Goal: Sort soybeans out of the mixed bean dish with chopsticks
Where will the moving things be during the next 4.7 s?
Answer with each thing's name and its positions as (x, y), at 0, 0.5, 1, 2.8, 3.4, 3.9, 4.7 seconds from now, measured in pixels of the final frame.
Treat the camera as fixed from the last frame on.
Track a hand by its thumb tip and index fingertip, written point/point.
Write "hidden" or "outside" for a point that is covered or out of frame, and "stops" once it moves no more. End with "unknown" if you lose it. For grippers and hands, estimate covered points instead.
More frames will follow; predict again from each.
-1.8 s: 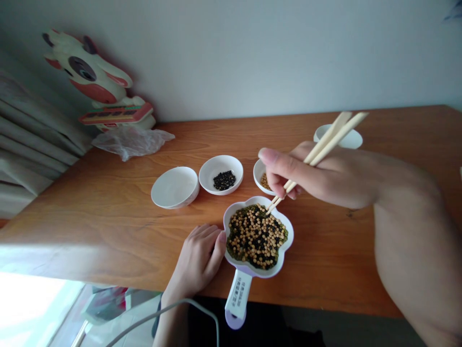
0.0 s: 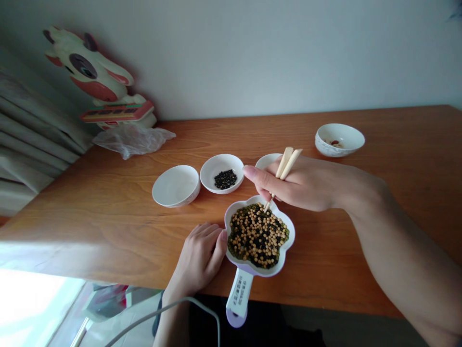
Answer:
pair of wooden chopsticks: (279, 178) (280, 176) (333, 145) (292, 174) (274, 186) (274, 186) (302, 164)
right hand: (243, 174)/(273, 202) (244, 171)/(271, 200) (296, 121)/(300, 169) (248, 171)/(270, 202) (235, 183)/(267, 211) (235, 184)/(271, 211) (256, 157)/(277, 193)

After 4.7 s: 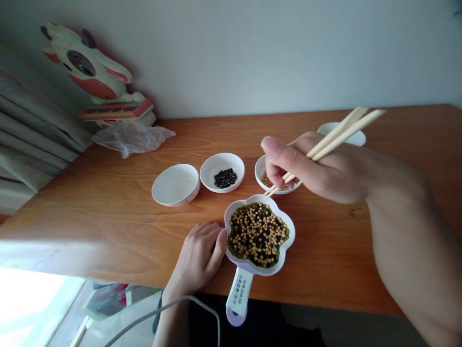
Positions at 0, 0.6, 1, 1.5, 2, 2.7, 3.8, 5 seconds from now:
pair of wooden chopsticks: (314, 156) (286, 173) (283, 174) (282, 175) (286, 172) (282, 177) stops
right hand: (264, 149)/(284, 189) (247, 168)/(277, 200) (244, 168)/(272, 199) (244, 169)/(274, 201) (244, 166)/(275, 198) (243, 171)/(273, 203) stops

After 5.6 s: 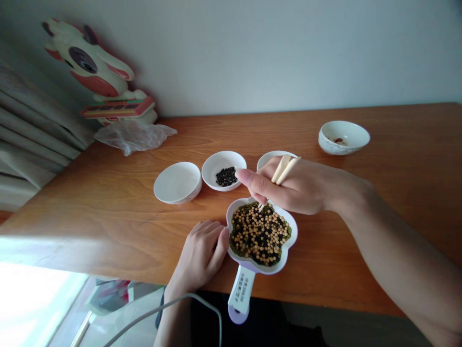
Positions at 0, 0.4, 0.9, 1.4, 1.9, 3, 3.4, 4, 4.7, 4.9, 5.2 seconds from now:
pair of wooden chopsticks: (276, 181) (278, 180) (277, 178) (286, 173) (275, 179) (277, 183) (276, 182) (344, 135) (323, 138) (329, 137) (347, 138)
right hand: (239, 177)/(269, 204) (240, 176)/(269, 203) (239, 175)/(270, 202) (247, 168)/(272, 200) (240, 180)/(268, 204) (245, 181)/(268, 204) (244, 174)/(268, 201) (327, 100)/(317, 160) (298, 124)/(310, 159) (299, 124)/(311, 160) (314, 115)/(315, 169)

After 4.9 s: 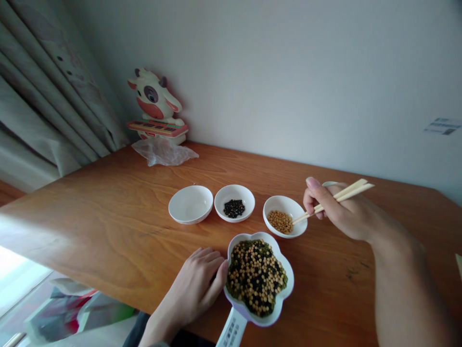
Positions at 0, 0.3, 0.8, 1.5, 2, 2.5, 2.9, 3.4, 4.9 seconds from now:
pair of wooden chopsticks: (331, 200) (344, 209) (301, 224) (295, 231) (290, 232) (284, 236) (280, 236) stops
right hand: (308, 186)/(314, 214) (321, 186)/(318, 224) (273, 214)/(285, 241) (262, 221)/(279, 250) (260, 223)/(276, 250) (256, 229)/(271, 254) (251, 230)/(268, 254) (254, 228)/(273, 251) (253, 225)/(271, 251)

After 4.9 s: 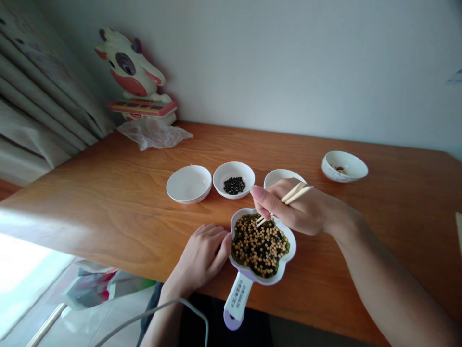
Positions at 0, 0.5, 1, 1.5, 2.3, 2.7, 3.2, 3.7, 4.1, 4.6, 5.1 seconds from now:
pair of wooden chopsticks: (282, 203) (282, 202) (356, 166) (335, 163) (343, 165) (317, 187) (287, 203) (282, 207) stops
right hand: (252, 196)/(273, 221) (253, 193)/(271, 219) (327, 141)/(321, 184) (312, 149)/(318, 179) (318, 150)/(319, 181) (283, 175)/(295, 208) (255, 198)/(275, 223) (251, 201)/(269, 225) (251, 200)/(270, 224) (250, 198)/(268, 222) (252, 199)/(272, 222)

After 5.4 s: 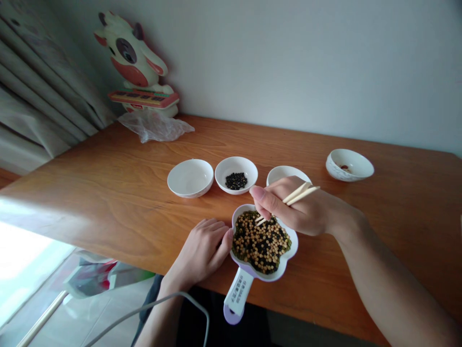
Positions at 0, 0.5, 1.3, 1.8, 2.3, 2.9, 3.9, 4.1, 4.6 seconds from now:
right hand: (252, 196)/(271, 221) (254, 195)/(272, 221) (254, 196)/(274, 223) (252, 197)/(272, 223) (249, 198)/(270, 224) (253, 193)/(272, 222) (249, 199)/(271, 223) (249, 200)/(270, 225) (246, 205)/(274, 226)

